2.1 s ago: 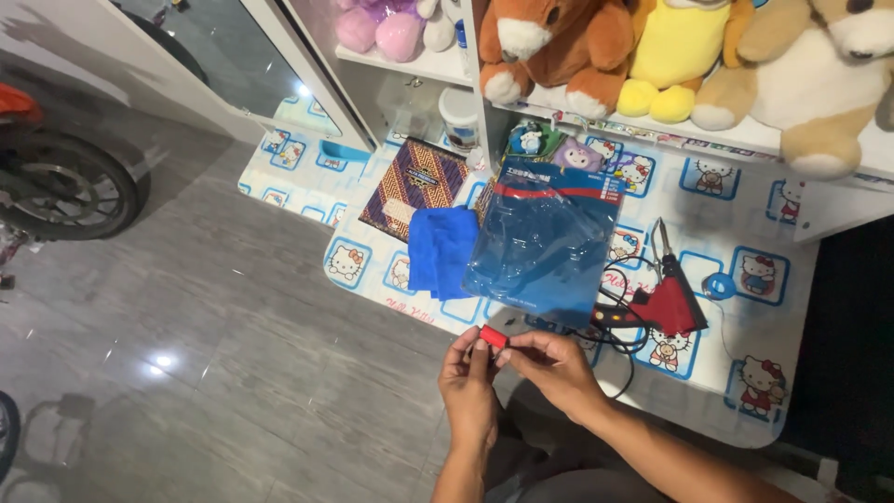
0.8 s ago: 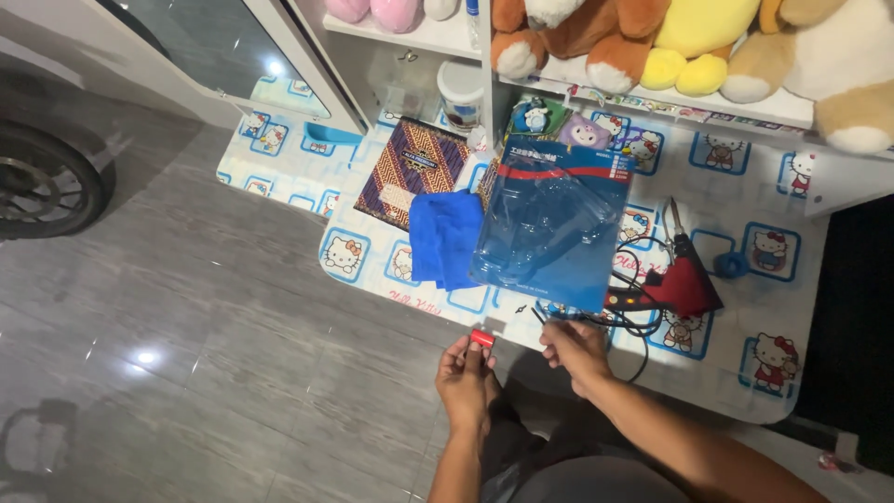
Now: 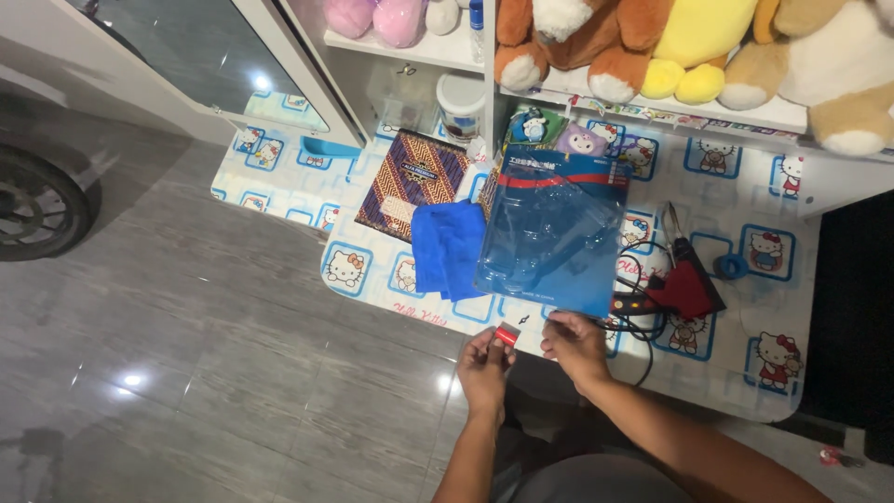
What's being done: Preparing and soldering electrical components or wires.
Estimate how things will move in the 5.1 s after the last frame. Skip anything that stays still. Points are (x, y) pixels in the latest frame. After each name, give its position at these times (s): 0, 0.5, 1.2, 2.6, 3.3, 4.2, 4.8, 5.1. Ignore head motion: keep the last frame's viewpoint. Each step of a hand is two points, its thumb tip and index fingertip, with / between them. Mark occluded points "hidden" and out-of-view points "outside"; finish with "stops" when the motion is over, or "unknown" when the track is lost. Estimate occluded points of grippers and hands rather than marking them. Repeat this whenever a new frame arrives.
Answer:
small red cylinder: (506, 335) (510, 327) (509, 317) (544, 293) stops
blue plastic blister package: (555, 229) (569, 197) (625, 208) stops
left hand: (499, 339)/(494, 333) (504, 332)/(499, 325) (502, 323)/(492, 310) (482, 335)/(474, 329) (484, 335)/(477, 330) (486, 333)/(481, 327) (487, 328)/(484, 320) (494, 325)/(490, 313)
right hand: (548, 326)/(548, 319) (585, 275)/(581, 277) (677, 272)/(686, 264) (548, 302)/(540, 284) (553, 299)/(542, 272) (544, 322)/(536, 304) (532, 328)/(527, 315) (535, 327)/(536, 323)

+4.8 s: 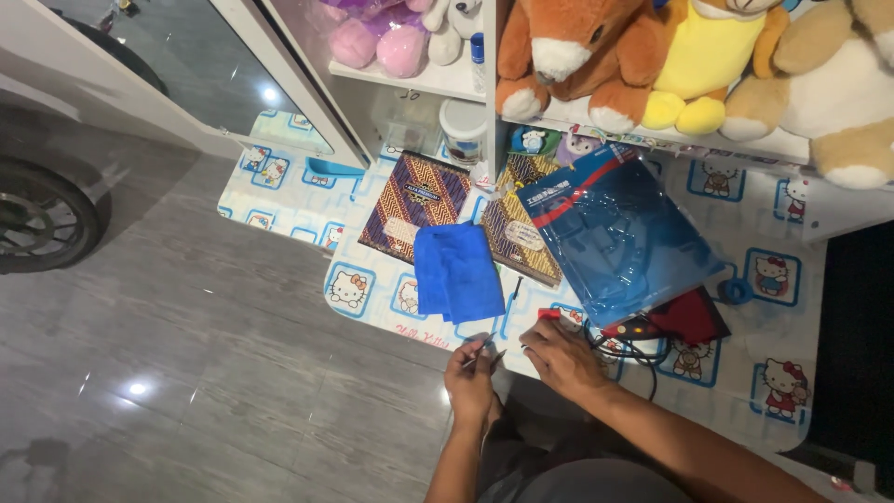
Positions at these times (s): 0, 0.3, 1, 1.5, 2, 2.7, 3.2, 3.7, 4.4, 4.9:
thin black tube: (515, 288) (515, 288) (515, 288) (515, 288) (515, 288) (515, 288) (515, 288) (509, 285) (540, 340) (568, 342)
tiny black component with wire leads: (525, 345) (529, 340) (537, 330) (567, 340) (563, 343) (550, 338) hidden hidden hidden hidden
small black clip parts with wire: (478, 359) (481, 355) (492, 348) (487, 339) (499, 332) (519, 352) (491, 347) (476, 353) (508, 329) (544, 346)
left hand: (485, 352)/(482, 343) (492, 349)/(487, 337) (498, 344)/(498, 334) (495, 334)/(493, 328) (501, 329)/(501, 324) (514, 342)/(514, 341) (484, 349)/(488, 339) (466, 355)/(477, 348) (504, 316)/(510, 301) (546, 334)/(553, 316)
right hand: (528, 353)/(523, 341) (530, 352)/(532, 348) (552, 329)/(542, 322) (583, 338)/(575, 330) (566, 353)/(561, 344) (560, 350)/(552, 339) (536, 310)/(531, 305) (525, 290)/(517, 285) (551, 352)/(548, 344) (578, 353)/(578, 349)

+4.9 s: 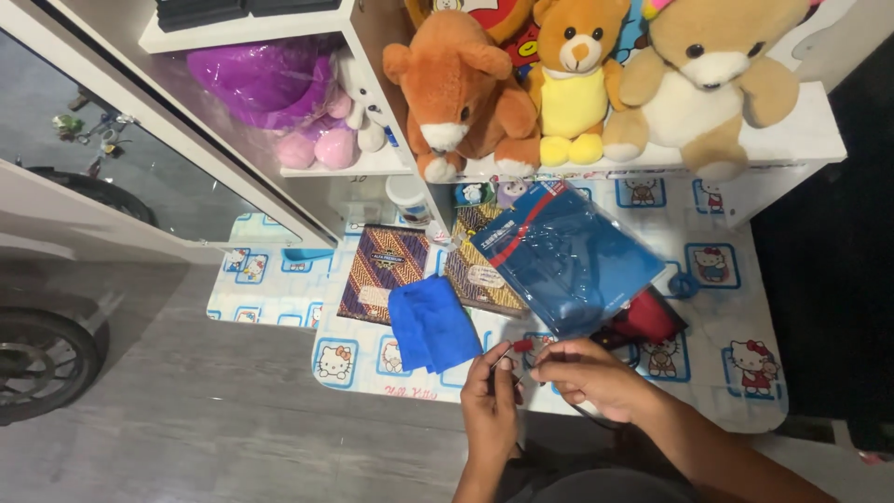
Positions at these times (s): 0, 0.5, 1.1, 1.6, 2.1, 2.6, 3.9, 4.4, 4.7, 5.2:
thin black tube: (529, 366) (531, 383) (542, 368) (540, 375) (544, 383) (546, 384) (554, 390) (557, 380) (563, 381) (560, 390)
small black clip parts with wire: (508, 374) (519, 386) (519, 384) (536, 387) (534, 382) (540, 380) (544, 387) (550, 380) (556, 380) (547, 392)
left hand: (507, 363)/(511, 345) (513, 376)/(519, 361) (507, 364)/(507, 344) (525, 367)/(522, 348) (531, 363)/(527, 351) (533, 364)/(536, 349) (521, 360)/(550, 344) (531, 360)/(552, 341) (548, 366)/(548, 344) (546, 373)/(536, 369)
right hand: (539, 374)/(539, 371) (552, 377)/(541, 374) (551, 377)/(545, 358) (563, 371)/(555, 353) (561, 389)/(549, 367) (567, 386)/(550, 367) (575, 388)/(552, 364) (576, 386)/(562, 371) (581, 387)/(572, 372) (572, 403)/(564, 392)

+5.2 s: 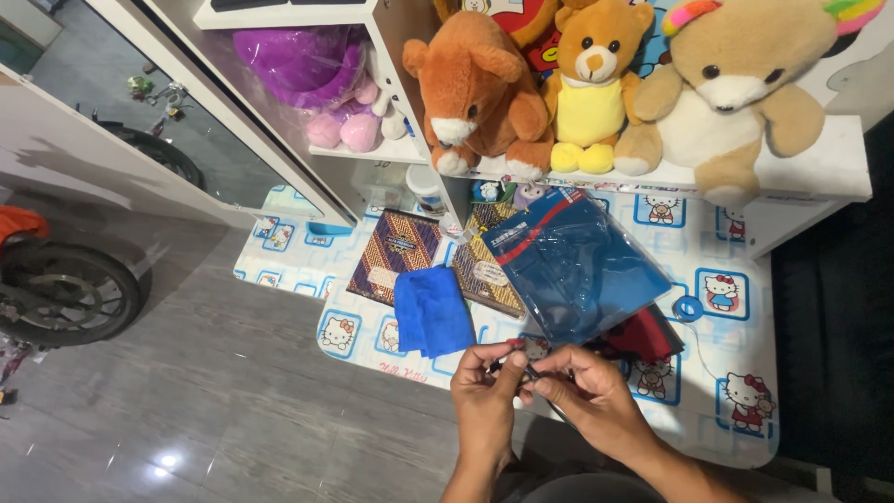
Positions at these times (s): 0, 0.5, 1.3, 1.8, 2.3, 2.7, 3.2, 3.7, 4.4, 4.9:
thin black tube: (532, 373) (527, 370) (531, 368) (530, 370) (524, 359) (520, 363) (530, 378) (508, 364) (503, 356) (501, 352)
small black clip parts with wire: (518, 372) (516, 376) (524, 389) (523, 389) (511, 376) (496, 377) (503, 378) (500, 367) (492, 361) (488, 357)
left hand: (519, 354)/(512, 350) (506, 351)/(510, 345) (520, 364)/(512, 360) (521, 368)/(517, 361) (554, 385)/(511, 347) (541, 387)/(509, 347) (541, 406)/(515, 357) (500, 380)/(500, 352) (469, 362)/(486, 362) (462, 348)/(479, 349)
right hand: (539, 385)/(534, 374) (539, 386)/(534, 373) (547, 378)/(534, 379) (549, 370)/(536, 372) (549, 355)/(528, 357) (572, 355)/(551, 339) (552, 353)/(534, 340) (541, 350)/(530, 343) (521, 361)/(512, 346) (518, 359)/(511, 344)

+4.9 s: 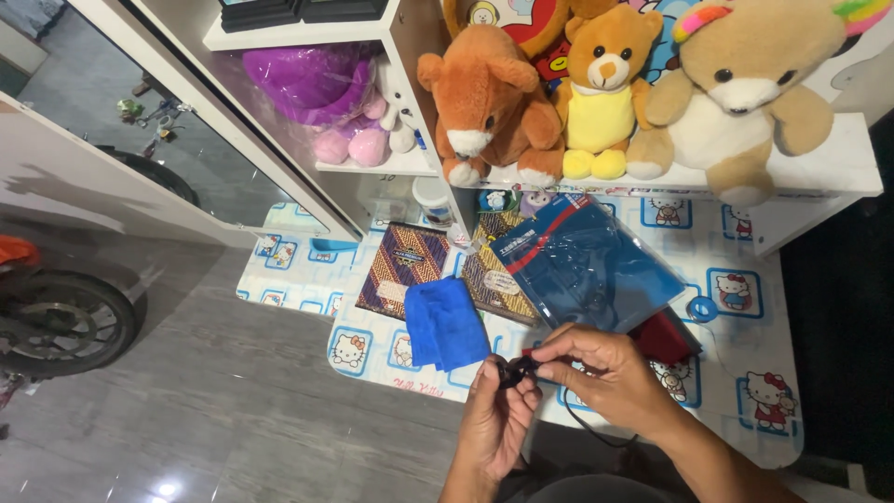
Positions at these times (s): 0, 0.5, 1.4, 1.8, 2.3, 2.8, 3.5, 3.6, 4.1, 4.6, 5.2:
thin black tube: (525, 366) (527, 360) (532, 356) (533, 352) (516, 350) (518, 342) (529, 345) (531, 343) (535, 346) (542, 345) (571, 383)
small black clip parts with wire: (513, 372) (514, 367) (520, 359) (520, 357) (506, 354) (505, 348) (515, 351) (517, 348) (522, 352) (529, 349) (560, 361)
left hand: (484, 363)/(501, 364) (486, 360)/(511, 359) (496, 345)/(510, 349) (498, 350)/(514, 353) (481, 352)/(494, 347) (473, 342)/(495, 336) (482, 346)/(504, 341) (482, 344)/(505, 340) (485, 341)/(509, 351) (503, 351)/(515, 352) (576, 423)/(543, 378)
right hand: (545, 373)/(537, 358) (547, 366)/(539, 356) (551, 358)/(544, 345) (557, 351)/(543, 342) (555, 352)/(545, 337) (545, 348)/(534, 335) (552, 341)/(536, 331) (552, 343)/(537, 331) (553, 355)/(542, 340) (569, 341)/(551, 336) (580, 351)/(564, 341)

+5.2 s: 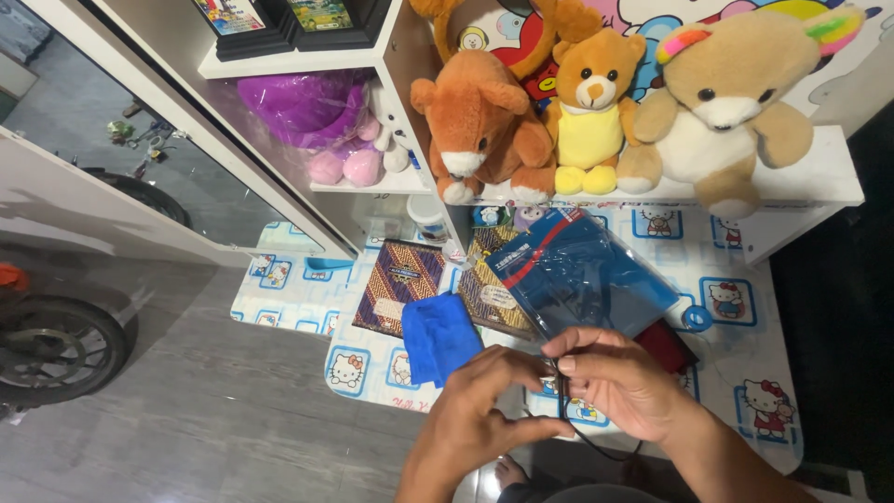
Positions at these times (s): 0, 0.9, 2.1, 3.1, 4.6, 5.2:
small black clip parts with wire: (550, 372) (561, 364) (564, 367) (562, 369) (557, 365) (576, 375)
left hand: (567, 432)/(534, 388) (569, 424)/(542, 370) (567, 426)/(547, 371) (566, 428)/(537, 374) (559, 413)/(538, 363) (570, 432)/(550, 378)
right hand: (571, 362)/(555, 353) (570, 359)/(563, 357) (578, 362)/(563, 360) (572, 360)/(563, 358) (566, 350)/(559, 348) (589, 376)/(573, 365)

